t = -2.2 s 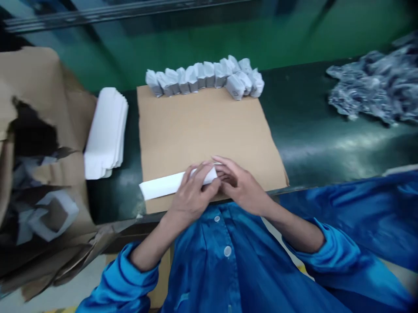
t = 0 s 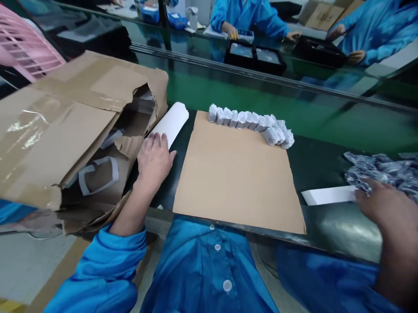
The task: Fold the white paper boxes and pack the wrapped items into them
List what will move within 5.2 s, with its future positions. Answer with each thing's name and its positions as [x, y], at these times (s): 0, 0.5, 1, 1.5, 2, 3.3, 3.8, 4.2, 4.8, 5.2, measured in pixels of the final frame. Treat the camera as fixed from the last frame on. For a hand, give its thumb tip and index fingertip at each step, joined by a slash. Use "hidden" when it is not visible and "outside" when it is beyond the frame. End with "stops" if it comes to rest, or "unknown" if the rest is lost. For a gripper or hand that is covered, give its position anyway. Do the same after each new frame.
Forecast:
white paper box: [331, 196] outside outside outside outside outside outside outside hidden hidden
white paper box: [167, 128] [224, 161] [238, 204] [246, 206] [237, 205] [272, 222] [288, 226] [245, 191] [241, 192] [238, 193]
small plastic-wrapped item: [271, 136] [271, 136] [271, 136] [271, 136] [271, 136] [271, 136] [271, 136] [273, 136] [254, 174] [250, 205]
left hand: [174, 152]/[168, 136] [210, 194]/[215, 177] [212, 186]/[211, 179] [208, 191]/[210, 186] [239, 199]/[223, 173] [241, 221]/[241, 189] [241, 212]/[237, 186] [214, 169]/[207, 152] [233, 197]/[246, 184] [227, 204]/[240, 212]
right hand: [348, 182]/[359, 184] [218, 165]/[209, 160] [235, 216]/[240, 181] [249, 210]/[240, 193] [244, 212]/[244, 183] [246, 217]/[245, 216] [247, 215]/[235, 204] [277, 140]/[279, 137] [261, 179]/[256, 167] [261, 209]/[252, 196]

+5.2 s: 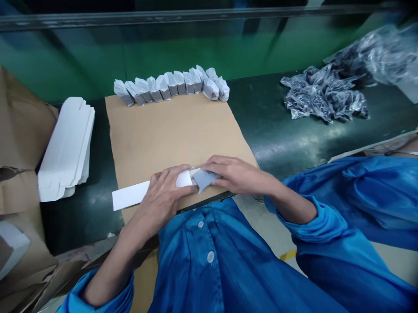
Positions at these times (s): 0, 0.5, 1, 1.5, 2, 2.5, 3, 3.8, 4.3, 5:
white paper box: [153, 190] [136, 196] [261, 148] [366, 131] stops
white paper box: [65, 148] [65, 148] [59, 141] [166, 176] [190, 191] [171, 169] [166, 207] [172, 211] [167, 210] [166, 211]
left hand: [179, 191]/[196, 191] [182, 194]/[198, 187] [72, 168]/[74, 164] [155, 215]/[85, 197] [163, 197]/[162, 189] [167, 212]/[116, 173] [181, 195]/[165, 177] [189, 203]/[157, 182] [178, 194]/[153, 178] [181, 201]/[154, 185]
right hand: [211, 179]/[199, 171] [184, 179]/[178, 161] [260, 121]/[256, 111] [167, 172]/[166, 169] [191, 203]/[177, 178] [186, 181]/[183, 154] [175, 170]/[163, 163] [157, 183]/[161, 177] [154, 165]/[160, 169] [162, 184]/[161, 178]

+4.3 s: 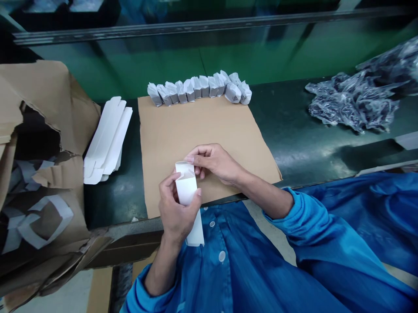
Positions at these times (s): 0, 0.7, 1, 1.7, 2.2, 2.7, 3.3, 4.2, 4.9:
white paper box: [189, 202] [189, 203] [186, 204] [185, 203] [203, 194] [203, 190] [193, 204] [211, 197] [182, 179]
small plastic-wrapped item: [233, 93] [233, 93] [233, 93] [233, 93] [233, 93] [233, 93] [233, 93] [233, 93] [225, 132]
left hand: [198, 189]/[177, 172] [201, 196]/[180, 177] [201, 194]/[182, 177] [201, 193]/[175, 163] [207, 188]/[182, 159] [213, 187]/[186, 156] [198, 193]/[175, 167] [191, 185]/[181, 172] [198, 181]/[194, 163]
right hand: [183, 159]/[186, 163] [188, 177]/[187, 172] [186, 181]/[187, 180] [187, 178]/[186, 180] [200, 180]/[192, 176] [204, 183]/[200, 168] [203, 202]/[203, 156] [214, 208]/[197, 183] [223, 126]/[222, 122]

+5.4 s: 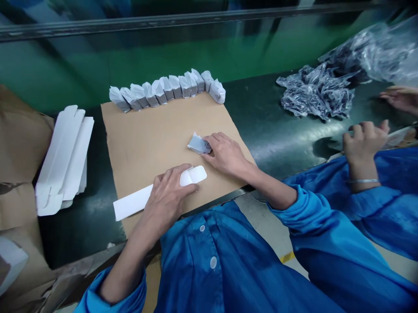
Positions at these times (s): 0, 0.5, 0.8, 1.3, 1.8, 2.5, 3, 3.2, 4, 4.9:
white paper box: [157, 193] [151, 199] [137, 207] [271, 144] [387, 123] [387, 123] [387, 123] [387, 123] [387, 123] hidden
white paper box: [61, 157] [61, 157] [61, 157] [65, 148] [149, 171] [192, 197] [151, 190] [157, 209] [169, 219] [166, 186]
small plastic-wrapped item: [200, 144] [199, 179] hidden hidden hidden hidden hidden hidden hidden hidden
left hand: [183, 190]/[197, 190] [185, 196]/[195, 196] [187, 196]/[195, 194] [55, 172]/[60, 167] [175, 221]/[164, 202] [152, 201]/[153, 199] [170, 191]/[127, 172] [168, 196]/[141, 176] [186, 199]/[143, 168] [139, 165]/[112, 155]
right hand: [208, 153]/[205, 143] [206, 178]/[194, 171] [190, 193]/[178, 169] [278, 115]/[273, 102] [158, 165]/[152, 159] [189, 208]/[175, 189] [173, 211]/[163, 180] [166, 207]/[151, 182] [159, 193]/[155, 193] [221, 98]/[224, 91]

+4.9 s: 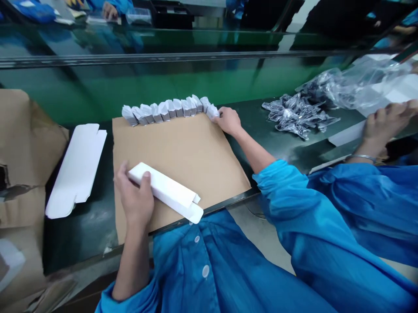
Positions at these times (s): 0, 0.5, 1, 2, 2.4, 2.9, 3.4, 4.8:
white paper box: [166, 190] [158, 197] [158, 200] [148, 205] [144, 204] [321, 141] stops
white paper box: [77, 170] [77, 170] [77, 170] [77, 170] [77, 170] [75, 159] [157, 171] [162, 212]
small plastic-wrapped item: [214, 113] [208, 148] [201, 183] [190, 188] hidden hidden hidden hidden
left hand: [144, 171]/[120, 161] [184, 197]/[180, 182] [180, 200]/[197, 196] [174, 202]/[184, 188] [176, 197]/[186, 180] [81, 178]/[81, 171] [165, 213]/[138, 189] [173, 198]/[153, 178]
right hand: [216, 117]/[218, 111] [211, 156]/[206, 145] [207, 187]/[198, 180] [192, 193]/[182, 183] [179, 191]/[176, 172] [252, 123]/[252, 123] [161, 178]/[159, 173] [167, 202]/[154, 187]

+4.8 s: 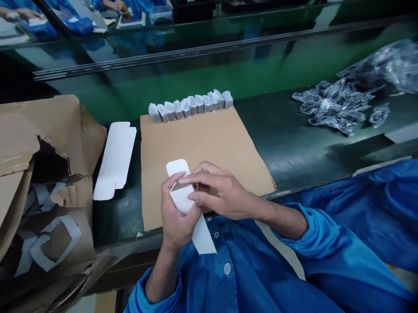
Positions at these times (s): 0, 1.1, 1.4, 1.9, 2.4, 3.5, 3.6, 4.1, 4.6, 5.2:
white paper box: [189, 206] [192, 206] [194, 208] [194, 216] [193, 215] [194, 195] [195, 193] [175, 189] [175, 192] [171, 193]
small plastic-wrapped item: [227, 99] [227, 99] [227, 99] [227, 99] [227, 99] [233, 96] [237, 96] [236, 154] [238, 158] [211, 185]
left hand: [198, 194]/[180, 173] [197, 204]/[180, 186] [198, 207]/[182, 189] [200, 213]/[186, 193] [202, 208]/[175, 181] [176, 173]/[162, 162] [192, 191]/[183, 168] [198, 190]/[186, 172] [203, 189]/[214, 180] [198, 199]/[203, 202]
right hand: [194, 197]/[182, 182] [193, 179]/[185, 179] [196, 182]/[188, 182] [197, 192]/[193, 190] [194, 191]/[194, 189] [233, 100]/[233, 94] [236, 104]/[236, 99] [243, 161]/[236, 142] [244, 159]/[247, 154] [215, 189]/[208, 180]

